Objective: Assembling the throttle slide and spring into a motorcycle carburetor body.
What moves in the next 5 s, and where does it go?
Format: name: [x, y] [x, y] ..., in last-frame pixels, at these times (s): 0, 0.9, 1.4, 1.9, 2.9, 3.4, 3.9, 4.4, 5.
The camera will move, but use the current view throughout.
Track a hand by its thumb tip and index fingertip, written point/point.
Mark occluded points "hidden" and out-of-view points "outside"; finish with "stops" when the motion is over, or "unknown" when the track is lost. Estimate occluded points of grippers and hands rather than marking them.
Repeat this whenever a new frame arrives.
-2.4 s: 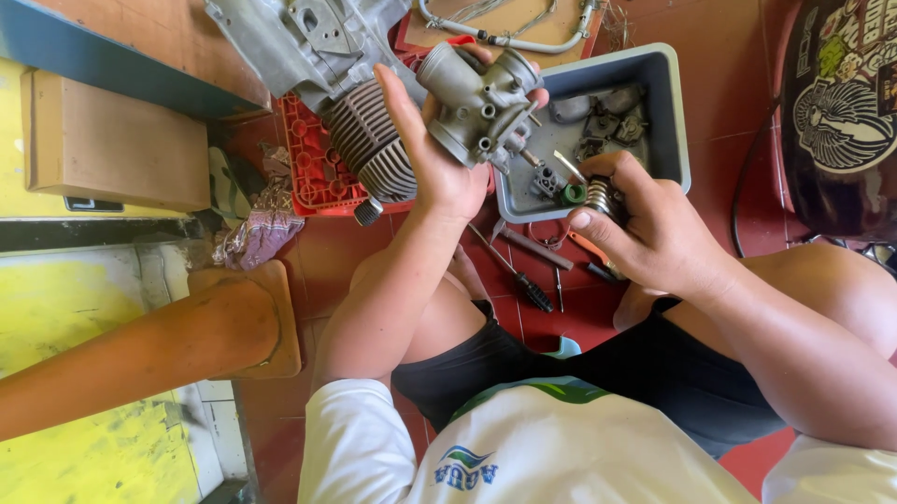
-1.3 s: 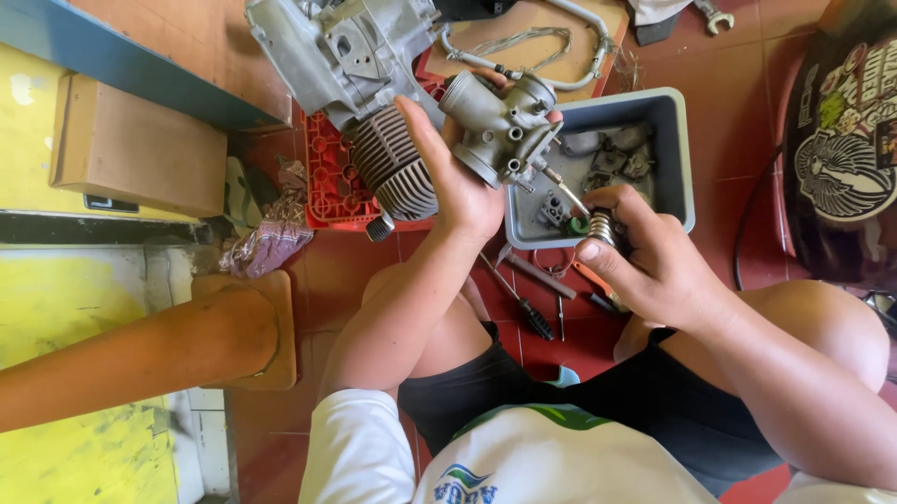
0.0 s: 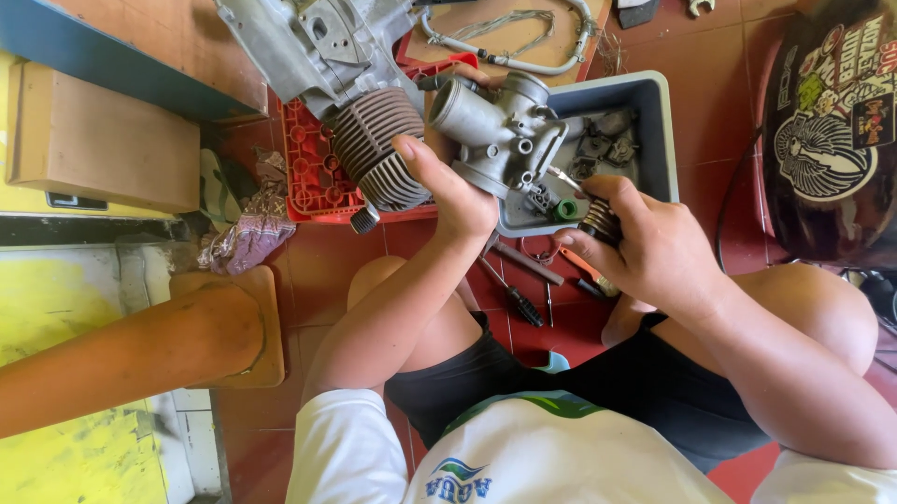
grey metal carburetor body: [499, 132] [498, 145] [490, 145] [500, 136] [411, 101] [442, 109] [454, 113] [494, 127] [508, 132]
folding metal multi-tool: [601, 221] [606, 226] [607, 230] [607, 228] [590, 228] [598, 220] [594, 227] [611, 217] [601, 252]
left hand: [410, 109]/[477, 52] [409, 159]/[482, 100] [390, 142]/[479, 95] [405, 124]/[485, 79] [306, 108]/[389, 46] [340, 82]/[451, 66] [349, 81]/[464, 70] [391, 93]/[498, 77] [406, 98]/[506, 83]
right hand: [568, 236]/[589, 188] [572, 245]/[588, 201] [576, 249]/[581, 216] [575, 249]/[584, 205] [561, 250]/[580, 205] [567, 226]/[563, 205] [562, 230]/[562, 225] [584, 198]/[607, 227] [586, 201]/[585, 240]

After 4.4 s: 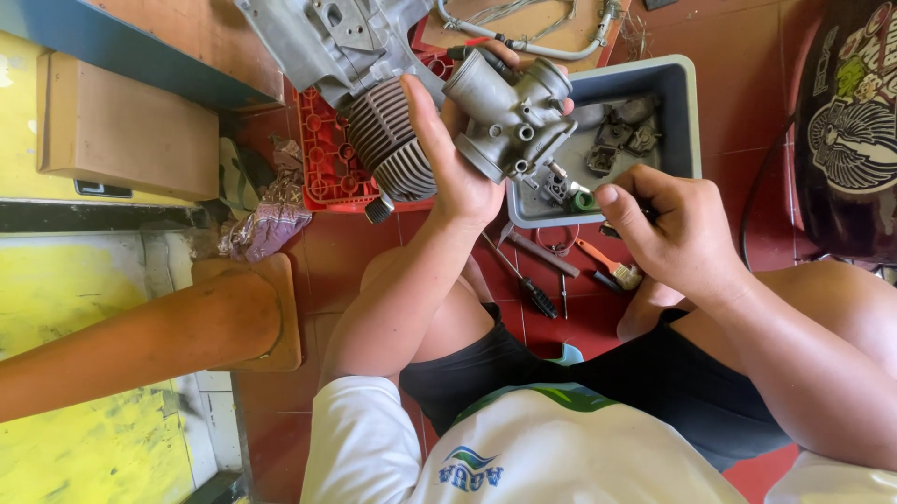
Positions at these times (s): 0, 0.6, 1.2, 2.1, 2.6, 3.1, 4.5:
grey metal carburetor body: [510, 118] [524, 122] [529, 124] [528, 137] [523, 154] [517, 163] [510, 163]
folding metal multi-tool: [631, 210] [619, 246] [609, 240] [608, 235] [602, 221] stops
left hand: [405, 83]/[515, 65] [420, 88]/[523, 71] [430, 90]/[534, 72] [432, 111]/[526, 89] [440, 152]/[512, 105] [431, 168]/[504, 106] [418, 165]/[510, 106]
right hand: [603, 190]/[626, 220] [604, 193]/[603, 233] [606, 193]/[593, 231] [604, 202]/[614, 242] [603, 207]/[611, 225] [606, 213]/[610, 239] [608, 222]/[603, 239]

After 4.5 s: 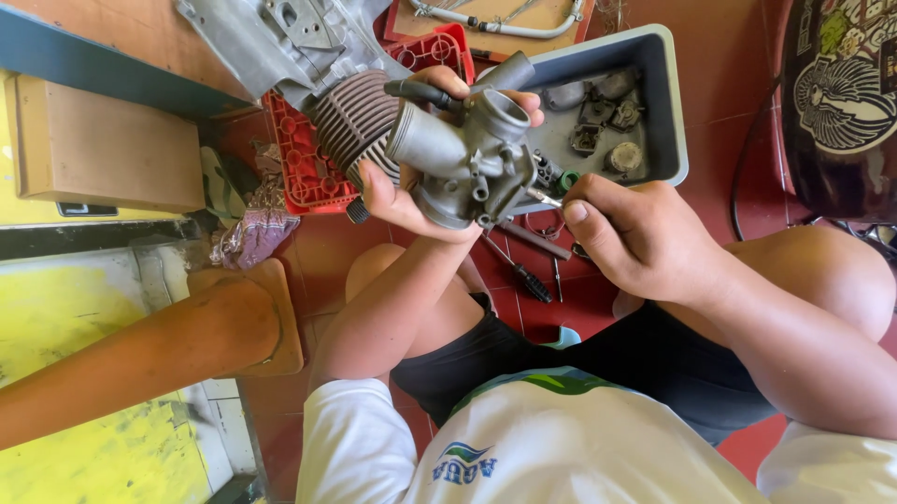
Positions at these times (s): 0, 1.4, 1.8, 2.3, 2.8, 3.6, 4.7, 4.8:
grey metal carburetor body: [465, 157] [447, 203] [455, 190] [449, 186] [447, 178] [487, 107] [476, 157] [471, 160]
folding metal multi-tool: [566, 209] [566, 231] [562, 235] [560, 220] [556, 212] [592, 191] [571, 202] [566, 204]
left hand: [371, 166]/[460, 97] [356, 255]/[432, 144] [354, 223]/[443, 132] [355, 228]/[428, 123] [351, 212]/[432, 114] [372, 96]/[495, 59] [381, 196]/[449, 101] [385, 200]/[455, 99]
right hand: [577, 208]/[577, 225] [577, 225]/[574, 217] [570, 225]/[579, 254] [572, 216]/[575, 213] [565, 208]/[595, 250] [596, 170]/[607, 213] [586, 205]/[590, 219] [584, 207]/[585, 219]

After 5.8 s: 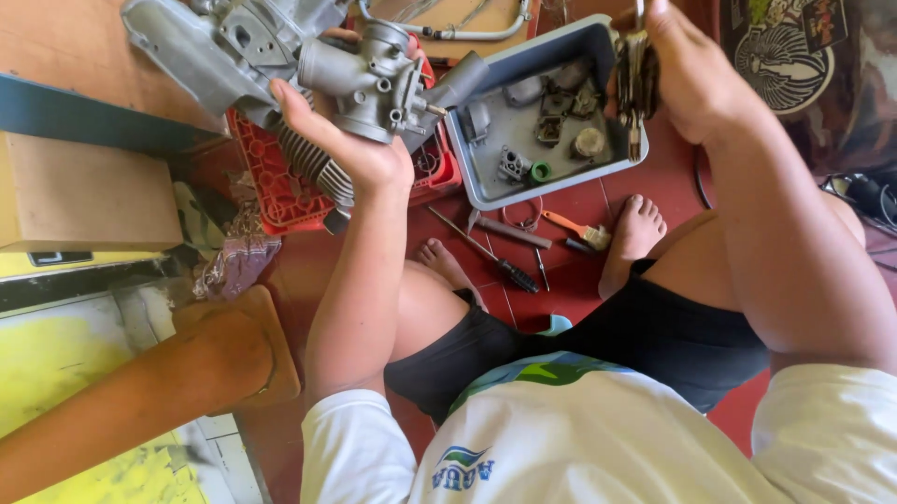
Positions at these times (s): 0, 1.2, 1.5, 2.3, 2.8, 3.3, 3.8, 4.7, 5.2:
grey metal carburetor body: [367, 81] [329, 154] [364, 132] [371, 149] [366, 148] [439, 155] [497, 126] [502, 111] [470, 130]
folding metal multi-tool: [635, 81] [559, 233] [574, 205] [595, 212] [612, 215] [602, 214] [588, 212] stops
left hand: [277, 89]/[358, 42] [240, 173]/[223, 134] [282, 150]/[267, 100] [278, 160]/[272, 93] [284, 167]/[273, 111] [398, 149]/[417, 128] [482, 114]/[476, 74] [493, 105]/[479, 78] [412, 103]/[459, 75]
right hand: outside/[620, 29] [550, 241]/[559, 227] [576, 219]/[573, 210] [584, 229]/[581, 200] [574, 230]/[604, 208] [526, 223]/[553, 221] [594, 122]/[603, 92] [549, 120]/[533, 77] [519, 141]/[499, 103]

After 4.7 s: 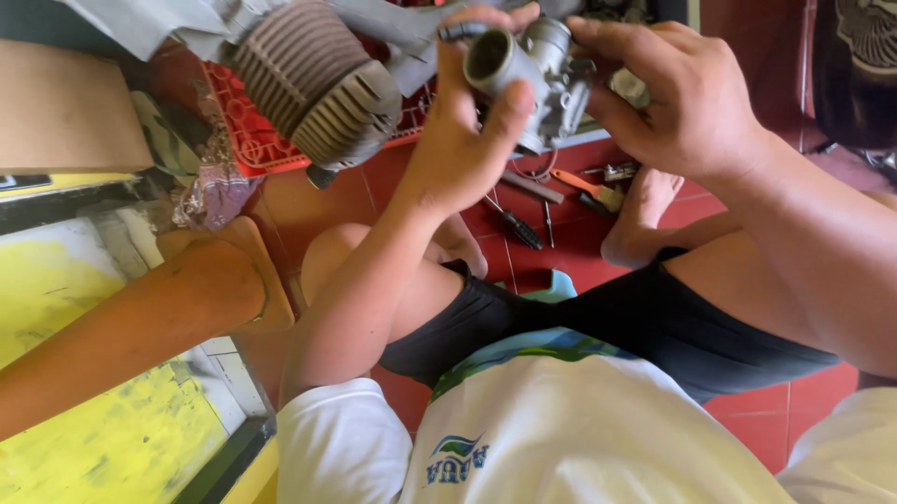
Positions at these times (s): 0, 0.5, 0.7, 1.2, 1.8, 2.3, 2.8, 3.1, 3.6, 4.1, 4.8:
grey metal carburetor body: [533, 81] [487, 109] [534, 88] [553, 70] [545, 86] [537, 96] [542, 108] [574, 73] [574, 84] [574, 97] [567, 121]
left hand: [524, 93]/[506, 34] [406, 83]/[477, 18] [465, 144]/[504, 119] [493, 125]/[481, 73] [498, 123]/[491, 103] [513, 145]/[493, 122] [517, 165]/[512, 149] [557, 203]/[492, 62] [540, 150]/[516, 89] [525, 153]/[504, 104] [509, 164]/[515, 108]
right hand: [592, 89]/[582, 26] [551, 128]/[530, 70] [590, 84]/[565, 62] [611, 100]/[564, 54] [646, 56]/[602, 1] [564, 148]/[576, 37] [576, 144]/[593, 39] [623, 90]/[579, 30] [647, 75]/[577, 37] [632, 126]/[609, 45] [599, 174]/[612, 70]

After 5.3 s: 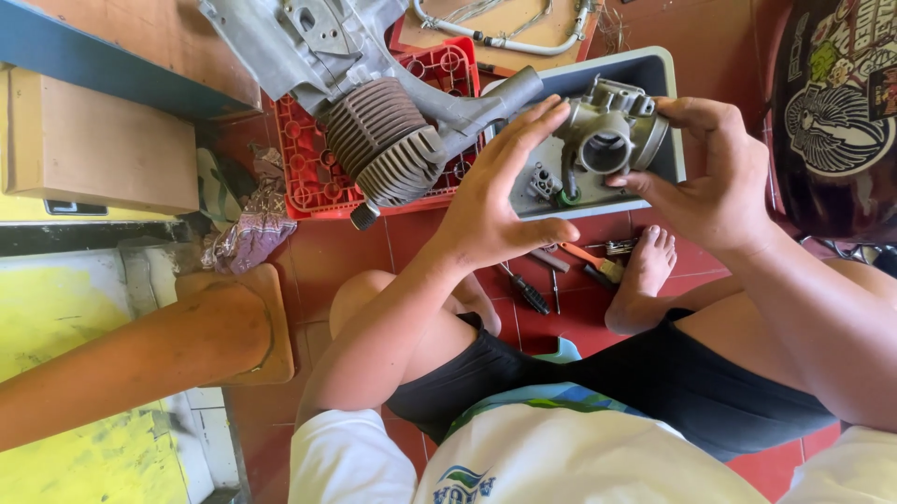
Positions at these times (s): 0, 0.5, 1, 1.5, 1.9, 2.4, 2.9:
grey metal carburetor body: [610, 133] [603, 142] [612, 116] [603, 126] [599, 125] [590, 136] [597, 131]
left hand: [575, 237]/[562, 112] [563, 175]/[551, 112] [549, 126]/[549, 97] [560, 147]/[545, 91] [547, 138]/[533, 114] [558, 136]/[572, 102] [568, 150]/[569, 93]
right hand: [615, 191]/[681, 104] [637, 182]/[650, 102] [619, 163]/[661, 91] [610, 168]/[651, 106] [600, 174]/[655, 107] [597, 177]/[633, 112] [613, 177]/[641, 118]

